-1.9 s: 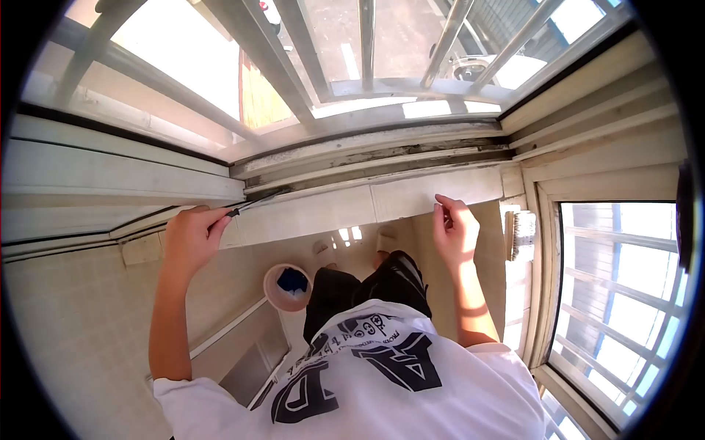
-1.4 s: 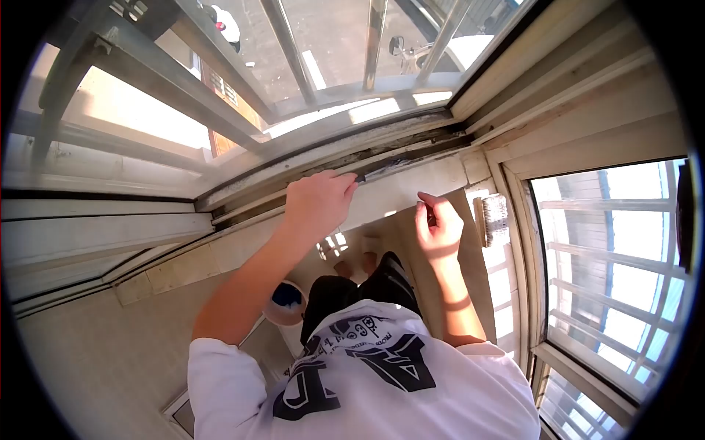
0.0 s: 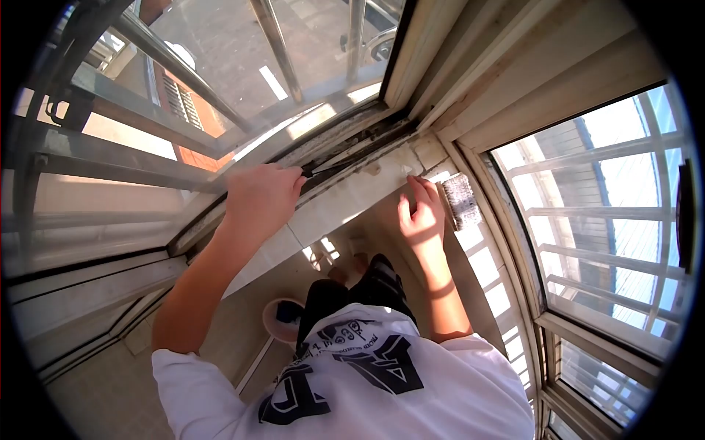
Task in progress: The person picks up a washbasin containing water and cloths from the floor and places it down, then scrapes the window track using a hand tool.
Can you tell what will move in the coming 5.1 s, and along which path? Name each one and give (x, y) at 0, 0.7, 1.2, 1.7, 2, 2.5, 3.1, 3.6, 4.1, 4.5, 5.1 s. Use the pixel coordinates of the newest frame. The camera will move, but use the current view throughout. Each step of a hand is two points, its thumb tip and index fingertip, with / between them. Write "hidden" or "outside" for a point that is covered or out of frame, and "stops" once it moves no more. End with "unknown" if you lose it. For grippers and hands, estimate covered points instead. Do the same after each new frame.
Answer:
thin black-handled crevice cleaning tool: (321, 170) (302, 184) (379, 132) (232, 233) (188, 277) (356, 158) (257, 222) (213, 259) (377, 134) (322, 162) (300, 175)
left hand: (301, 178)/(291, 184) (289, 192)/(279, 196) (367, 145)/(353, 152) (218, 247)/(212, 250) (179, 285)/(174, 290) (340, 173)/(331, 174) (242, 234)/(235, 239) (199, 275)/(195, 271) (365, 151)/(356, 152) (310, 180)/(303, 181) (288, 189)/(282, 195)
right hand: (406, 194)/(412, 176) (447, 217)/(452, 199) (432, 173)/(450, 142) (416, 143)/(438, 107) (414, 138)/(436, 104) (442, 147)/(452, 104) (442, 149)/(447, 104) (436, 147)/(445, 104) (441, 150)/(448, 103) (442, 154)/(446, 106) unknown

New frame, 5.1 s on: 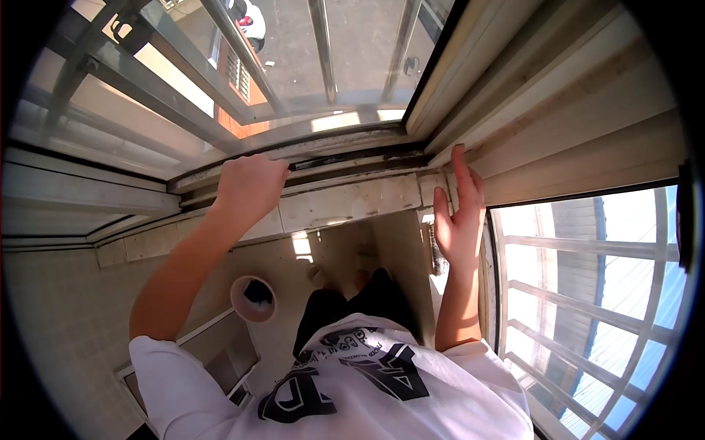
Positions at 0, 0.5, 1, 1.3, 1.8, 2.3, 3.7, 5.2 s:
thin black-handled crevice cleaning tool: (303, 165) (337, 158) (241, 188) (276, 175) (167, 209) (201, 217) (409, 166) (362, 157)
left hand: (287, 173)/(280, 176) (315, 169)/(306, 171) (228, 197)/(228, 193) (256, 189)/(253, 191) (154, 224)/(152, 224) (209, 241)/(212, 227) (230, 236)/(238, 223) (350, 178)/(344, 196)

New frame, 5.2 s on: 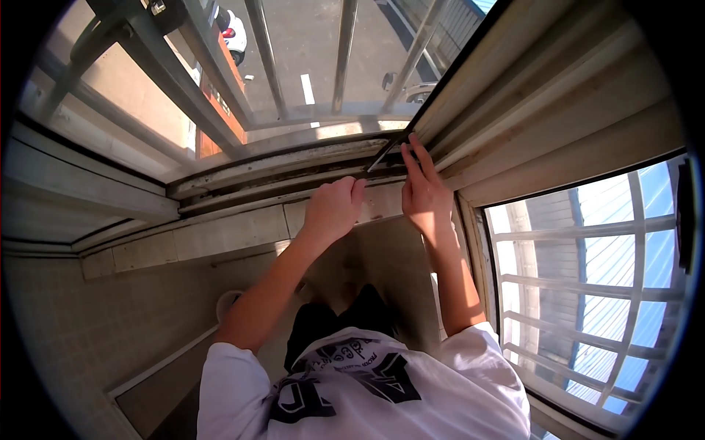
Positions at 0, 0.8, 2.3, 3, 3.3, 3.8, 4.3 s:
thin black-handled crevice cleaning tool: (374, 163) (338, 164) (308, 171) (179, 215) (238, 190) (361, 159) (361, 156)
left hand: (364, 182)/(355, 199) (326, 179)/(311, 195) (290, 187)/(282, 206) (174, 231)/(176, 250) (225, 207)/(222, 228) (346, 170)/(328, 188) (346, 166)/(327, 182)
right hand: (414, 180)/(407, 145) (374, 181)/(366, 151) (339, 182)/(327, 154) (218, 218)/(197, 193) (281, 199)/(260, 171) (388, 178)/(383, 149) (388, 181)/(391, 148)

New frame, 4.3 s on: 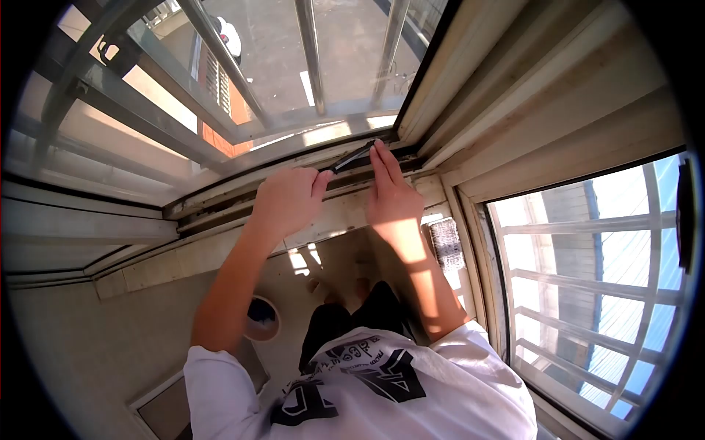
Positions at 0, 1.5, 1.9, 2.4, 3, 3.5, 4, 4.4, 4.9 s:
thin black-handled crevice cleaning tool: (345, 162) (360, 170) (362, 177) (389, 177) (348, 191) (368, 178) (336, 184) (346, 180) (238, 219)
left hand: (329, 174)/(312, 191) (344, 179)/(350, 199) (345, 187)/(354, 205) (382, 198)/(393, 200) (349, 217)/(360, 222) (365, 202)/(371, 208) (331, 206)/(344, 208) (339, 203)/(350, 205) (240, 240)/(254, 241)
right hand: (376, 184)/(376, 150) (384, 178)/(383, 150) (389, 186)/(386, 156) (405, 178)/(394, 150) (360, 196)/(353, 165) (387, 187)/(379, 157) (359, 195)/(342, 161) (365, 195)/(349, 158) (262, 224)/(235, 197)

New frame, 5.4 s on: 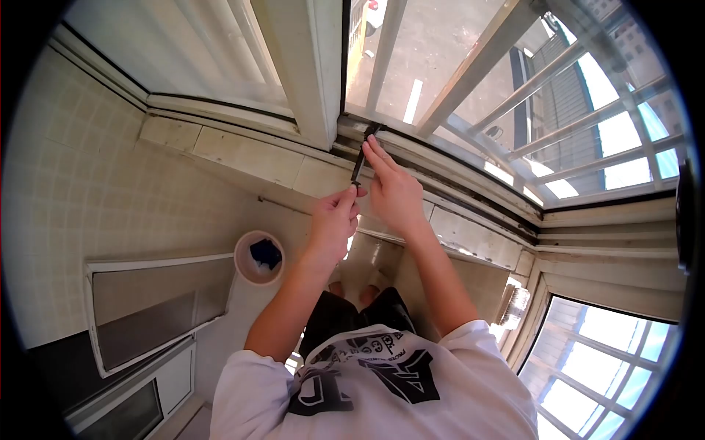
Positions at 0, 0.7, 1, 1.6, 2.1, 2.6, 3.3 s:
thin black-handled crevice cleaning tool: (358, 167) (372, 170) (360, 166) (348, 166) (341, 167) (344, 162) (346, 160)
right hand: (378, 182)/(365, 147) (386, 178)/(366, 148) (374, 180)/(349, 143) (375, 176)/(343, 144) (372, 177)/(341, 144) (373, 170)/(343, 141) (373, 172)/(345, 140)

